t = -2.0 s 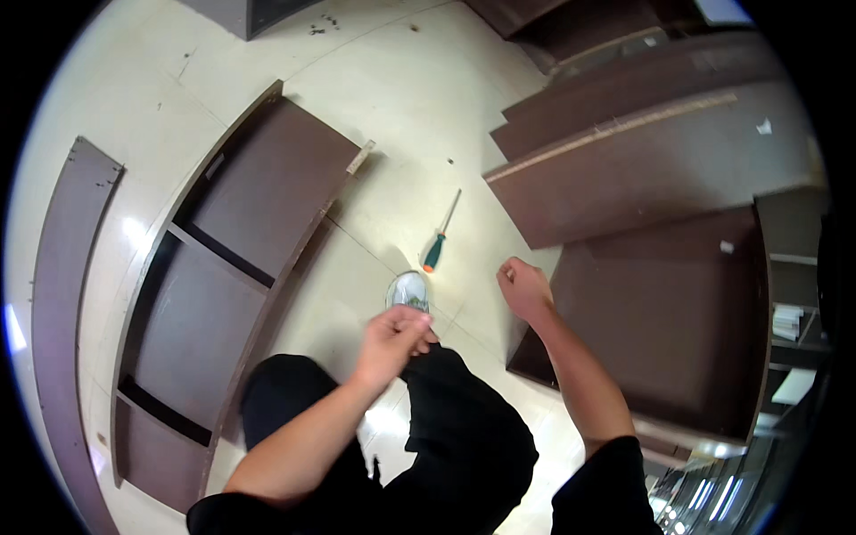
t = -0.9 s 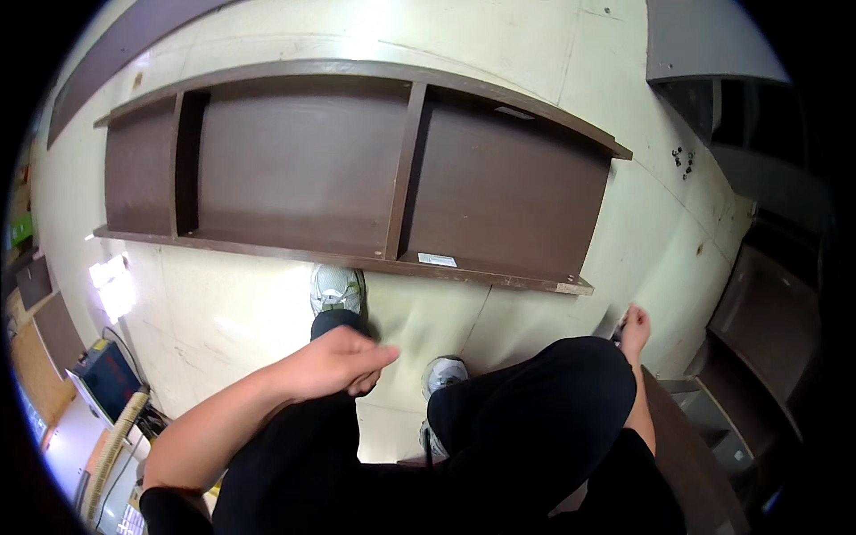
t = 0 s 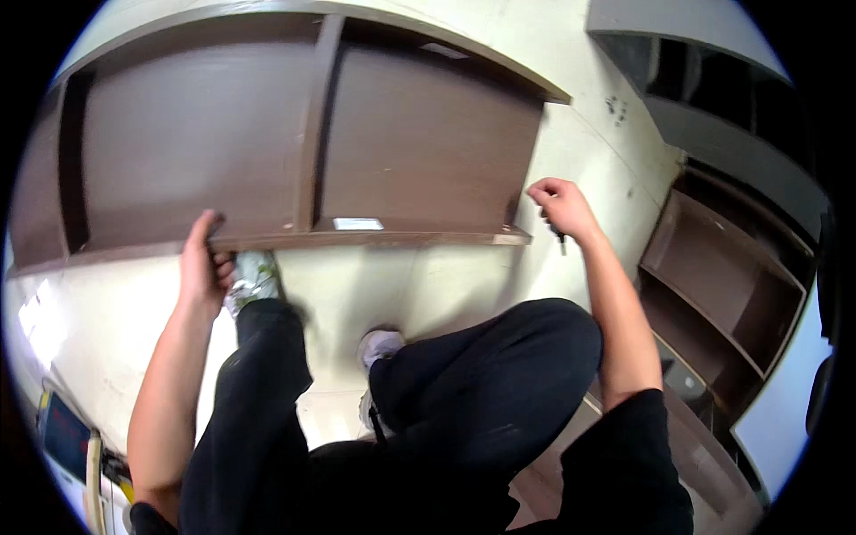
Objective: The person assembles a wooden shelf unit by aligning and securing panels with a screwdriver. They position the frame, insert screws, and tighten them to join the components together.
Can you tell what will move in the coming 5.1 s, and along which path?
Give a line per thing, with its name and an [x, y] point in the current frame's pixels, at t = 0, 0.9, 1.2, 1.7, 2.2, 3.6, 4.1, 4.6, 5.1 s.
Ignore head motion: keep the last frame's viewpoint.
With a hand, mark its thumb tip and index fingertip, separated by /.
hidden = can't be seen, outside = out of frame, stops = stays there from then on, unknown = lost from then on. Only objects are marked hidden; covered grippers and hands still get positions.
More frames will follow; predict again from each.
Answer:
long screwdriver with green and orange handle: [451, 340] [451, 340] [451, 340] [451, 340] [451, 340] [387, 274] [349, 243] [319, 175] [313, 168]
stubby dark screwdriver: [556, 230] [436, 238] [379, 243] [407, 256] [438, 295] [451, 279] stops
small metal cam lock: hidden [327, 203] [293, 201] hidden hidden [348, 104] [324, 93] [341, 41] [341, 35]
left hand: [209, 211]/[221, 236] [276, 256]/[280, 267] [299, 219]/[289, 197] [282, 210]/[277, 215] [307, 192]/[293, 196] [332, 91]/[354, 97] [321, 82]/[331, 90] [331, 32]/[345, 47] [335, 30]/[345, 40]
right hand: [532, 192]/[531, 197] [334, 205]/[336, 193] [303, 202]/[313, 212] [366, 197]/[359, 216] [436, 277]/[442, 279] [379, 320]/[390, 269] [339, 292]/[357, 237] [311, 226]/[333, 211] [310, 236]/[319, 208]

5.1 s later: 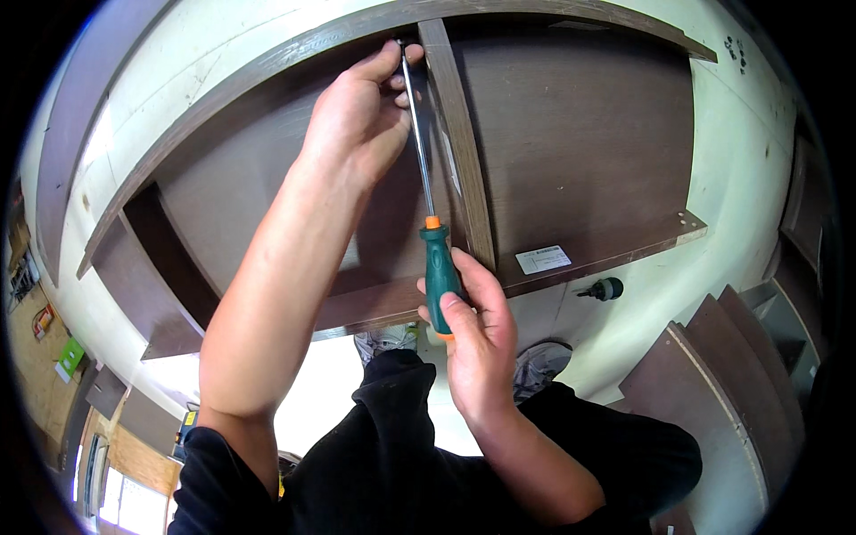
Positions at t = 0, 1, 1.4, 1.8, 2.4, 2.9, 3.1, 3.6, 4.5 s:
long screwdriver with green and orange handle: [433, 225] [434, 220] [434, 219] [453, 203] [448, 203] [428, 206] [469, 199] [460, 202] [595, 318]
left hand: [389, 42]/[410, 46] [411, 40]/[410, 48] [415, 36]/[413, 47] [419, 86]/[432, 94] [461, 240]/[468, 253] [418, 222]/[451, 246] [433, 239]/[454, 258] [464, 259]/[469, 285] [404, 149]/[452, 179]
right hand: [448, 298]/[453, 256] [432, 320]/[461, 284] [436, 321]/[446, 291] [468, 312]/[484, 285] [482, 297]/[465, 279] [468, 276]/[423, 287] [499, 270]/[486, 262] [497, 265]/[457, 297] [694, 389]/[670, 333]

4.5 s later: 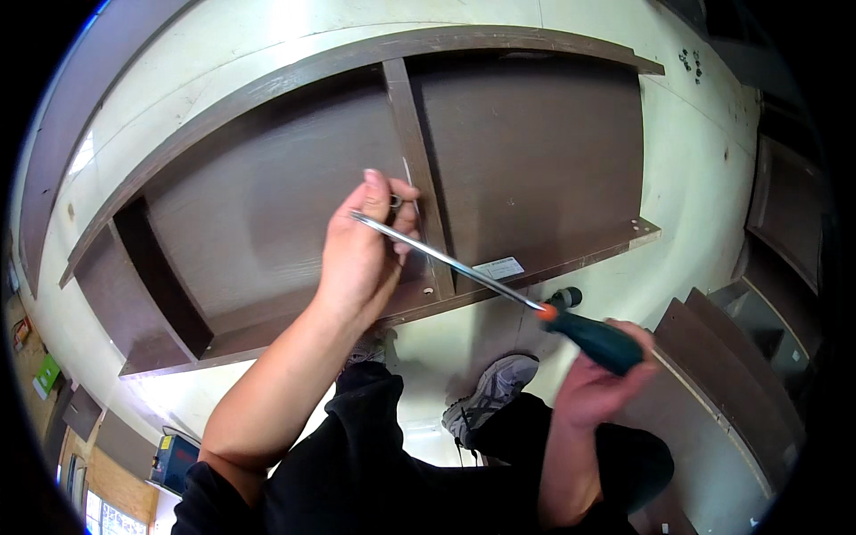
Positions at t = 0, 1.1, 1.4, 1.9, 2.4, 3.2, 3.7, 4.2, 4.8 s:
long screwdriver with green and orange handle: [547, 313] [548, 315] [540, 312] [490, 332] [505, 355] [499, 341] [485, 275] [455, 210] [404, 198]
small metal cam lock: [395, 202] [496, 255] [491, 261] [500, 258] [396, 252] [422, 283] [420, 284] [418, 285] [425, 286]
left hand: [370, 171]/[411, 197] [495, 263]/[508, 221] [497, 285]/[511, 221] [473, 255]/[479, 216] [398, 260]/[406, 252] [422, 288]/[425, 274] stops
right hand: [656, 371]/[626, 324] [495, 293]/[524, 268] [490, 296]/[512, 268] [516, 284]/[498, 288] [504, 279]/[492, 275] [509, 269]/[495, 265] [618, 147]/[567, 150] [520, 58]/[496, 64] [398, 71]/[411, 67]

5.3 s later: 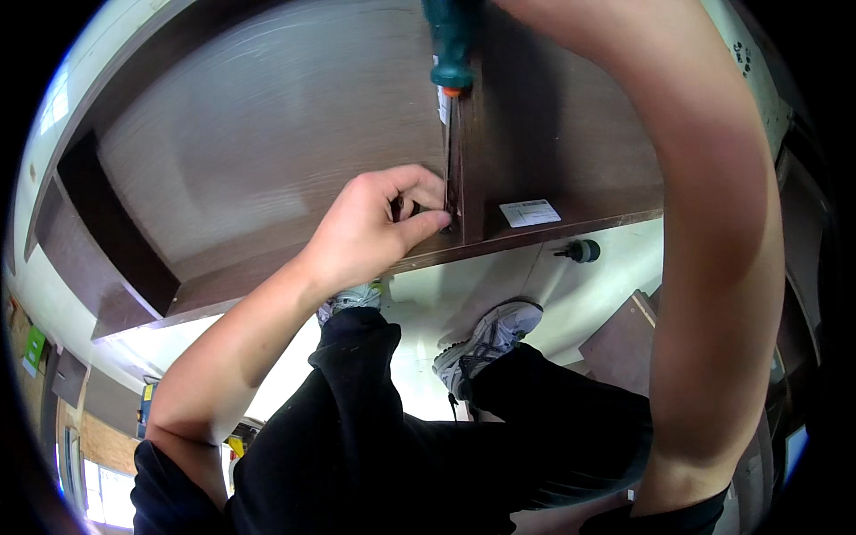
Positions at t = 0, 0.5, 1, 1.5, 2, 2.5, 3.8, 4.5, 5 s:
long screwdriver with green and orange handle: [452, 91] [436, 94] [420, 65] [452, 92] [635, 164] [716, 224] [718, 211] [711, 169] [711, 167]
small metal cam lock: hidden hidden hidden hidden [416, 18] [783, 138] [687, 36] [679, 15] [666, 10]
left hand: [442, 220]/[436, 207] [489, 103]/[449, 90] [457, 24]/[419, 13] [499, 25]/[473, 24] outside unknown

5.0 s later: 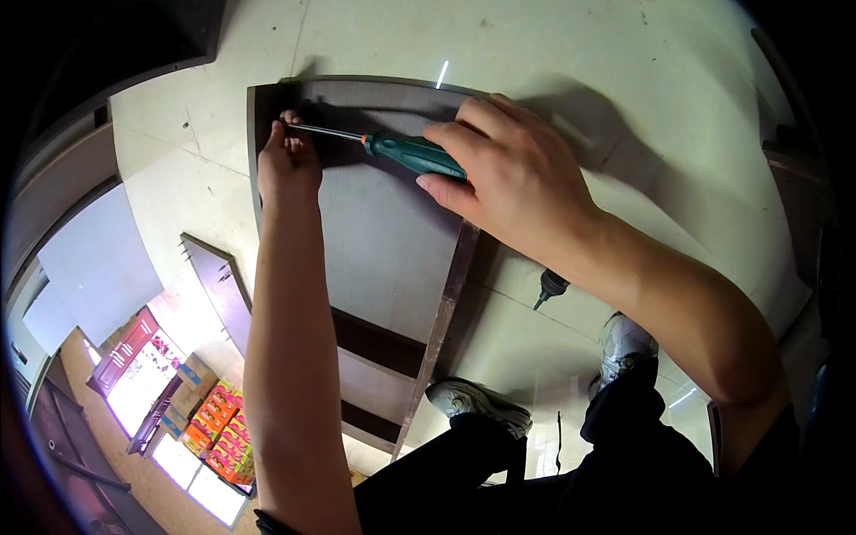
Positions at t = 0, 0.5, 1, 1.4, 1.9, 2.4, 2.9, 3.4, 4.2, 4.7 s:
long screwdriver with green and orange handle: [365, 139] [357, 138] [360, 130] [372, 125] [382, 116] [378, 123] [386, 106] outside outside outside
left hand: [269, 125]/[284, 118] [280, 111]/[296, 103] [394, 118]/[416, 122] [406, 138]/[431, 121] [409, 123]/[425, 104] [397, 125]/[414, 99] [411, 162]/[419, 147] [369, 142]/[359, 121] outside [274, 42]/[300, 59]
right hand: [440, 176]/[458, 150] [434, 171]/[447, 135] [456, 156]/[441, 116] [468, 141]/[471, 106] [473, 134]/[449, 95] [435, 148]/[447, 110] [451, 129]/[459, 86] outside outside outside

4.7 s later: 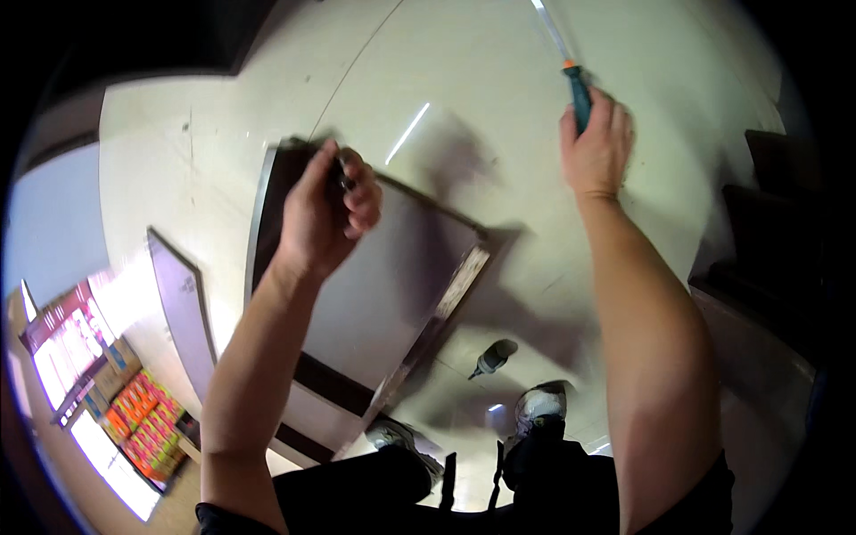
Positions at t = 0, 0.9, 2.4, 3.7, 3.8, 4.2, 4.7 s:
long screwdriver with green and orange handle: [568, 64] [589, 56] [602, 52] [372, 200] [366, 208] [381, 188] [377, 196]
small metal cam lock: [344, 174] [430, 256] hidden [443, 283] stops
left hand: [327, 143]/[348, 176] [464, 247]/[469, 247] [433, 357]/[416, 326] [431, 365]/[426, 334] stops
right hand: [572, 109]/[590, 87] [585, 101]/[608, 85] [600, 93]/[620, 76] [285, 166]/[290, 141] [284, 175]/[288, 152] [301, 166]/[303, 134] [291, 176]/[320, 143]

